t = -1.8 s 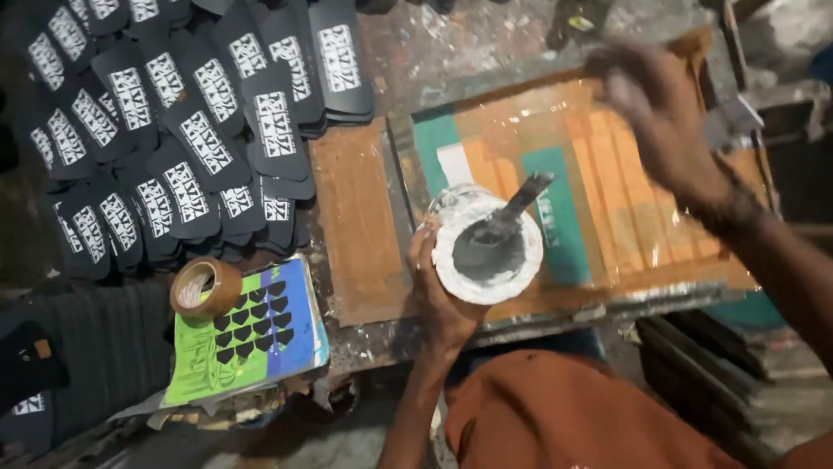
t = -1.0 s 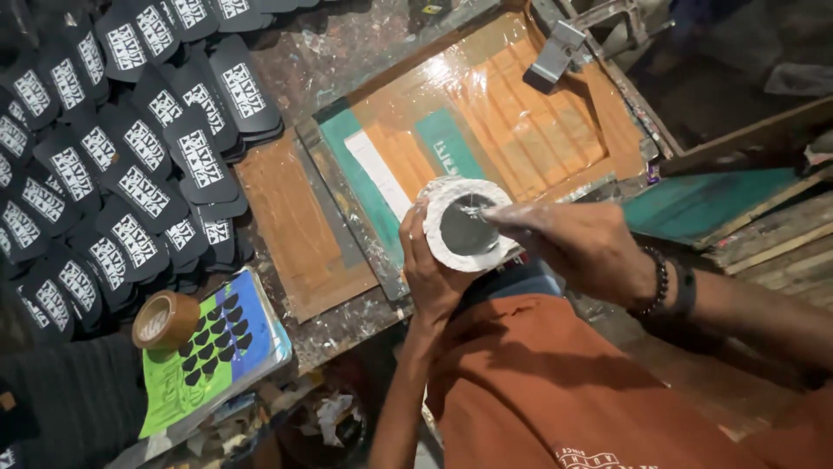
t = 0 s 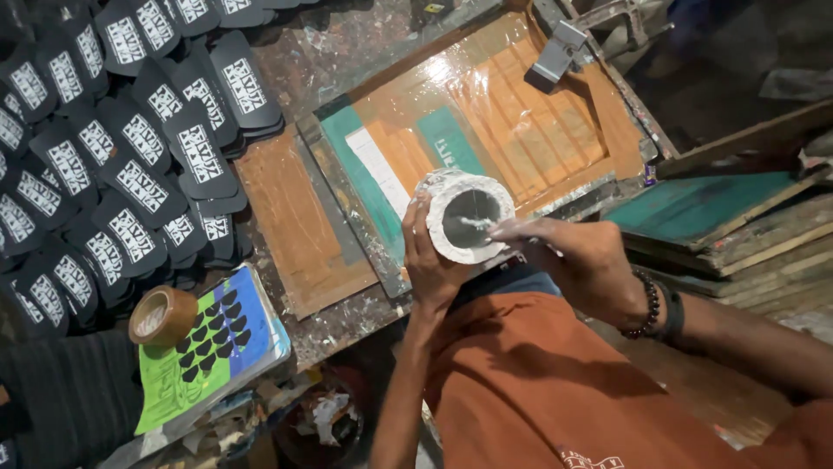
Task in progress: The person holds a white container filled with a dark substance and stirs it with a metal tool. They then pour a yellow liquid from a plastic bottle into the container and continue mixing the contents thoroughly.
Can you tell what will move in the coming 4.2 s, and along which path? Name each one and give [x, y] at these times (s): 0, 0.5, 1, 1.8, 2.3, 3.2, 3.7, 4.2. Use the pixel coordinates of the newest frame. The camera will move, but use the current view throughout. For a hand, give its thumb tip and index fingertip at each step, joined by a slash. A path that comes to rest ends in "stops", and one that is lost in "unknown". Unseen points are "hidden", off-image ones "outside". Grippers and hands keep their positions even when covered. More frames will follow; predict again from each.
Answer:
white ink container: [469, 218] [482, 218] [476, 216] [457, 211] [449, 209] [434, 209] stops
metal stirring tool: [484, 227] [484, 228] [476, 225] [465, 217] [452, 206] [454, 213] [449, 212] [443, 200]
left hand: [488, 245]/[427, 201] [501, 248]/[443, 195] [486, 241]/[437, 196] [470, 236]/[417, 191] [467, 237]/[409, 192] [463, 241]/[393, 190] stops
right hand: [515, 249]/[504, 231] [511, 244]/[497, 225] [504, 237]/[488, 219] [490, 237]/[472, 216] [478, 228]/[460, 212] [496, 234]/[476, 242] [496, 231]/[474, 239] [476, 219]/[454, 209]

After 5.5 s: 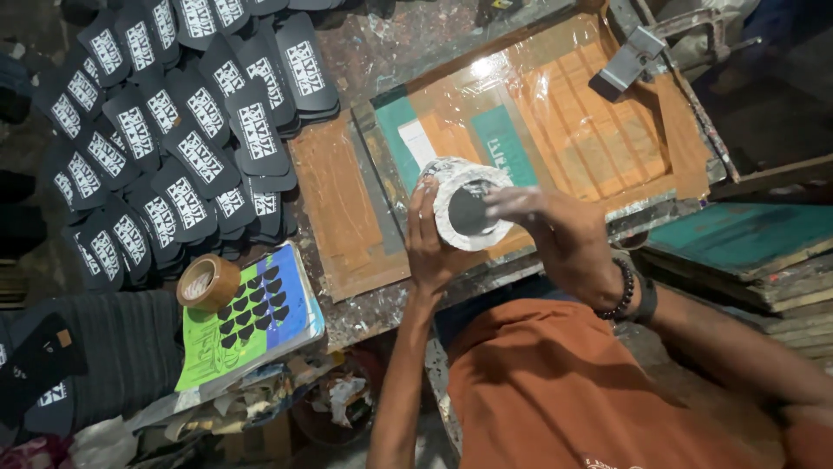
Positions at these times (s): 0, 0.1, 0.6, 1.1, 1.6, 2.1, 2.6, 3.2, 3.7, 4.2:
white ink container: [471, 206] [470, 203] [470, 205] [469, 207] [475, 209] [470, 210] [470, 209] [441, 197] [429, 192] [441, 200]
metal stirring tool: [487, 194] [490, 199] [493, 207] [483, 205] [480, 219] [485, 199] [486, 195] [464, 207] [459, 198] [464, 195]
left hand: [494, 243]/[433, 185] [492, 241]/[430, 184] [488, 243]/[431, 189] [482, 240]/[429, 190] [494, 246]/[439, 188] [489, 244]/[434, 190] [492, 246]/[432, 188] [464, 222]/[398, 178] [457, 220]/[394, 174] [460, 226]/[401, 175]
right hand: [509, 220]/[497, 214] [518, 225]/[503, 227] [528, 226]/[512, 229] [497, 228]/[483, 212] [501, 230]/[487, 209] [502, 221]/[488, 201] [501, 215]/[489, 198] [507, 228]/[480, 224] [506, 228]/[477, 230] [512, 226]/[480, 221]

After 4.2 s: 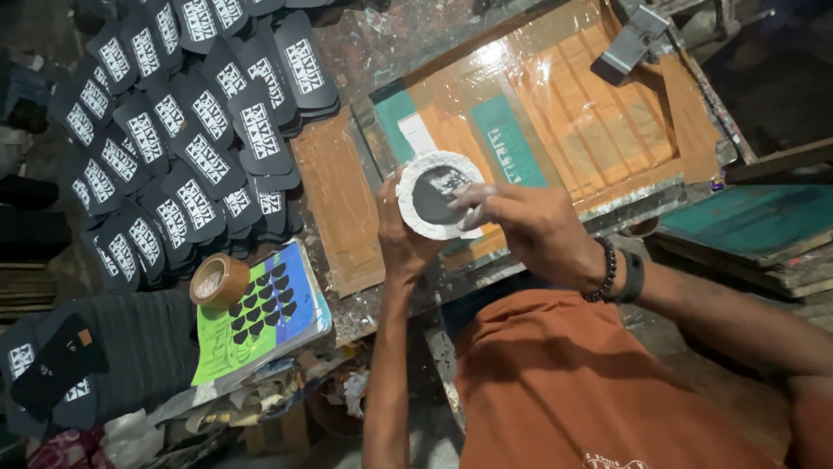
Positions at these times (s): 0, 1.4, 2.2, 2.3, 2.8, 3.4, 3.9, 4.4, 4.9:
white ink container: [439, 195] [439, 200] [447, 200] [445, 199] [447, 201] [437, 200] [430, 204] [420, 207] [420, 212]
metal stirring tool: [457, 191] [453, 213] [457, 215] [464, 192] [461, 195] [447, 214] [438, 217] [434, 228] [430, 237]
left hand: [459, 221]/[397, 172] [450, 221]/[402, 183] [453, 220]/[416, 182] [454, 222]/[416, 182] [453, 222]/[415, 182] [443, 217]/[397, 179] [447, 230]/[390, 185] [432, 230]/[379, 187] [433, 233]/[381, 193]
right hand: [507, 222]/[473, 218] [494, 226]/[470, 215] [479, 220]/[463, 202] [484, 210]/[472, 191] [478, 209]/[465, 193] [487, 218]/[464, 214] [473, 226]/[457, 229] [474, 241]/[453, 242] [462, 237]/[446, 233]

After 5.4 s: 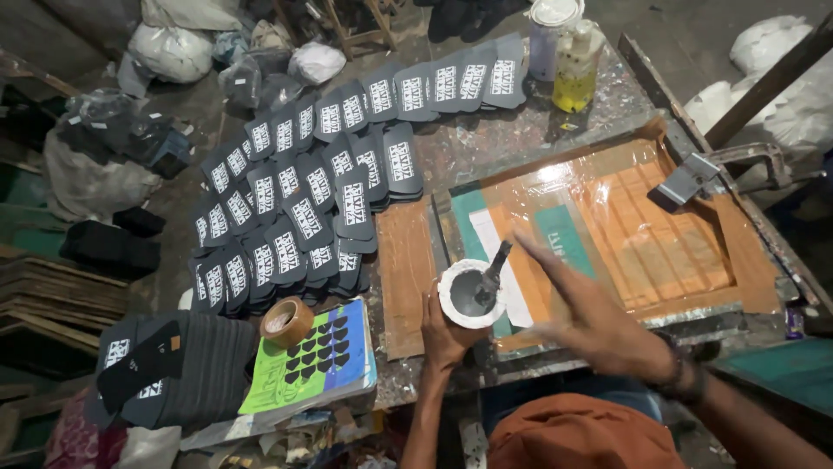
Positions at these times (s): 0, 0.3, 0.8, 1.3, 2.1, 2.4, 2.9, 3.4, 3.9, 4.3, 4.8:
white ink container: [471, 294] [470, 295] [459, 254] [463, 296] [455, 299] [483, 307] [488, 298] [487, 295] [486, 296] [479, 295] [478, 287]
metal stirring tool: [493, 271] [490, 271] [475, 223] [478, 265] [465, 269] [509, 281] [515, 297] [507, 299] [511, 289] [523, 280] [548, 250]
left hand: [491, 319]/[441, 275] [489, 320]/[436, 277] [491, 343]/[437, 305] [490, 321]/[431, 289] [487, 320]/[435, 291] [499, 330]/[444, 292] [494, 311]/[457, 284] [490, 311]/[461, 283] [492, 313]/[459, 283] [497, 316]/[451, 280] [496, 313]/[443, 274]
right hand: [529, 323]/[527, 229] [527, 309]/[543, 230] [515, 293]/[519, 231] [609, 311]/[598, 288] [543, 345]/[525, 291] [532, 298]/[537, 237] [555, 295]/[539, 290] [542, 310]/[524, 299] [534, 301]/[528, 283] [563, 267]/[557, 249] [600, 217]/[595, 200]

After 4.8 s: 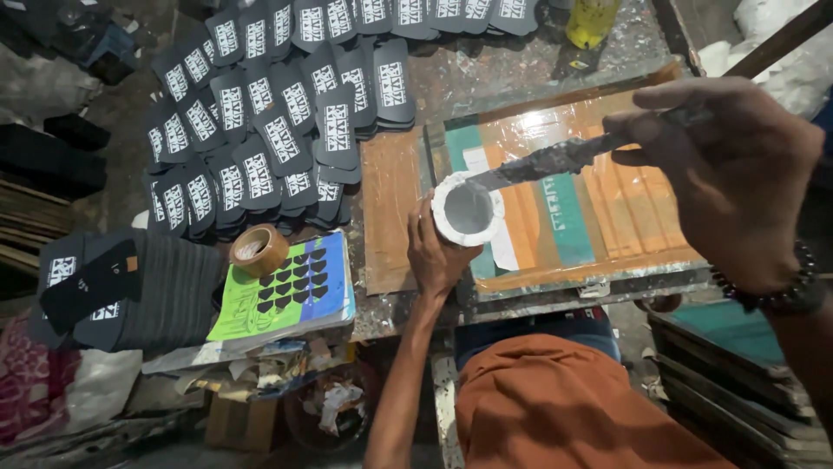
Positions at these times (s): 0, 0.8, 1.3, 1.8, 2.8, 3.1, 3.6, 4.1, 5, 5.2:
metal stirring tool: [573, 155] [569, 148] [514, 196] [497, 230] [593, 130] [602, 125] [506, 187] [500, 217] [502, 222] [499, 209]
right hand: [641, 118]/[642, 95] [652, 112]/[653, 84] [556, 189]/[550, 174] [514, 240]/[505, 228] [707, 80]/[717, 45] [729, 65]/[740, 30] [557, 186]/[548, 177] [515, 236]/[508, 216] [525, 227]/[515, 209] [522, 227]/[514, 211]

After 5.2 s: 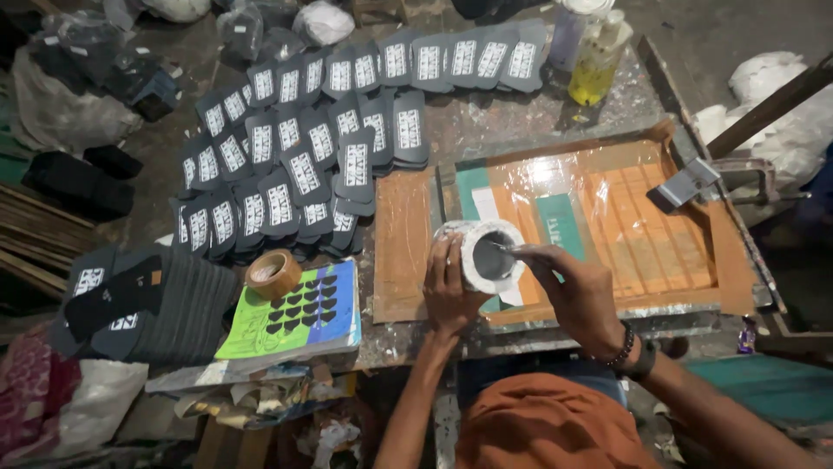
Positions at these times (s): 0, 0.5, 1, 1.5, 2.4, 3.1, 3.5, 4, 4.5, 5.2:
metal stirring tool: [508, 248] [498, 256] [495, 272] [497, 271] [497, 265] [502, 250] [504, 266] [508, 257] [514, 249] [512, 247]
left hand: [503, 281]/[458, 237] [495, 270]/[449, 237] [489, 270]/[445, 237] [490, 272]/[449, 238] [493, 265]/[452, 225] [494, 272]/[451, 228] stops
right hand: [530, 266]/[522, 250] [525, 268]/[515, 254] [540, 284]/[521, 284] [535, 280]/[522, 283] [541, 279]/[525, 283] [549, 275]/[532, 279] [538, 283]/[525, 288] [525, 274]/[520, 264] [524, 266]/[520, 257] [524, 265]/[517, 253]

